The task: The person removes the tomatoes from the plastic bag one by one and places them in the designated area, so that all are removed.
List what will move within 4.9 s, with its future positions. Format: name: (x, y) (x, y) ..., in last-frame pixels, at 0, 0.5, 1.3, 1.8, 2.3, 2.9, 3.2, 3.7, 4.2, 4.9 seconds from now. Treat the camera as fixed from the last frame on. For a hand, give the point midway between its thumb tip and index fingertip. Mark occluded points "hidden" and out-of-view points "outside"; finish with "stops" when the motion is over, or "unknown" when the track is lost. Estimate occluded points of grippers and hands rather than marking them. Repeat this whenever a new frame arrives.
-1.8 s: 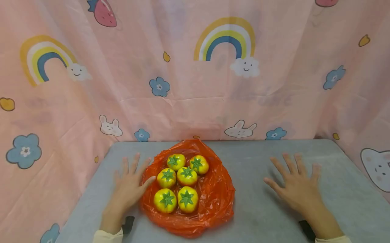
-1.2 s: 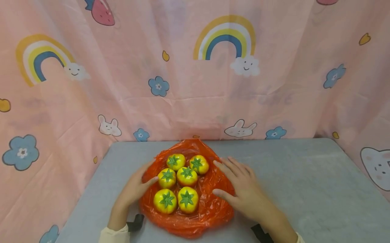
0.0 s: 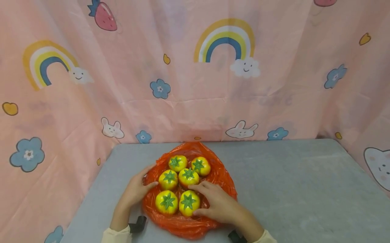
yellow-red tomato with green stem: (190, 203) (191, 206) (193, 206) (195, 201) (197, 200) (213, 184) (222, 178) (241, 169) (250, 172) (249, 173)
right hand: (195, 199) (193, 204) (196, 204) (197, 199) (200, 197) (217, 182) (226, 175) (245, 168) (254, 169) (255, 170)

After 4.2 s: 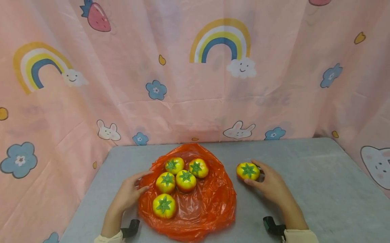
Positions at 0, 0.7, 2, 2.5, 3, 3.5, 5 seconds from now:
yellow-red tomato with green stem: (186, 180) (186, 180) (186, 180) (185, 180) (186, 184) (186, 187) (205, 187)
right hand: (252, 170) (253, 171) (200, 158) (188, 173) (189, 183) (190, 186) (210, 188)

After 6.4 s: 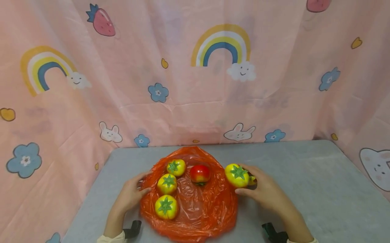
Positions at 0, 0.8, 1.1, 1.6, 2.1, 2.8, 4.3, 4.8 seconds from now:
yellow-red tomato with green stem: (237, 175) (267, 168) (272, 172) (271, 174) stops
right hand: (240, 176) (272, 169) (277, 172) (276, 174) (277, 174) (276, 174) (199, 174) (199, 177)

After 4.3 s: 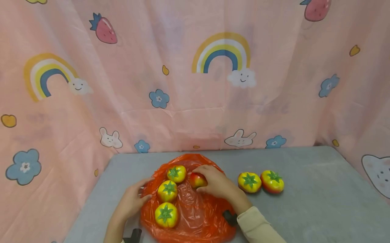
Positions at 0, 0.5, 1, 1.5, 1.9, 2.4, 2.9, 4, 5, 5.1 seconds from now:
yellow-red tomato with green stem: (197, 180) (198, 186) (196, 189) (198, 191) (202, 193) (215, 198) (221, 201) (277, 175) (295, 180) (295, 180)
right hand: (200, 180) (199, 183) (199, 187) (202, 189) (206, 191) (217, 197) (224, 199) (282, 171) (301, 175) (301, 175)

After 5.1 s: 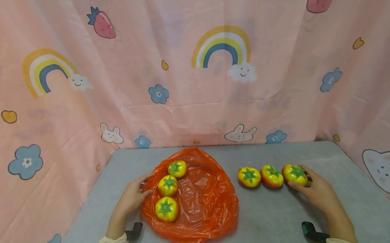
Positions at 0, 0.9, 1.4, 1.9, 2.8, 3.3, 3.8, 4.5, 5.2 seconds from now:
right hand: (300, 171) (298, 173) (300, 173) (301, 170) (235, 169) (205, 178) (191, 171) (183, 167) (184, 170)

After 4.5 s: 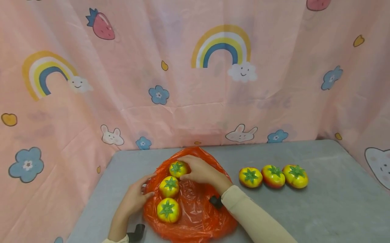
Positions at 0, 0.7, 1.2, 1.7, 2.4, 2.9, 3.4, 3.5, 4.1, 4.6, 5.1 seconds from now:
yellow-red tomato with green stem: (179, 169) (179, 172) (186, 177) (188, 180) (188, 179) (193, 177) (200, 175) (200, 174) (196, 172) (204, 177) (220, 193)
left hand: (162, 183) (163, 184) (162, 184) (162, 184) (161, 184) (157, 184) (153, 185) (154, 185) (159, 185) stops
right hand: (184, 168) (185, 171) (191, 176) (194, 179) (194, 178) (199, 177) (207, 176) (207, 174) (202, 172) (211, 177) (225, 193)

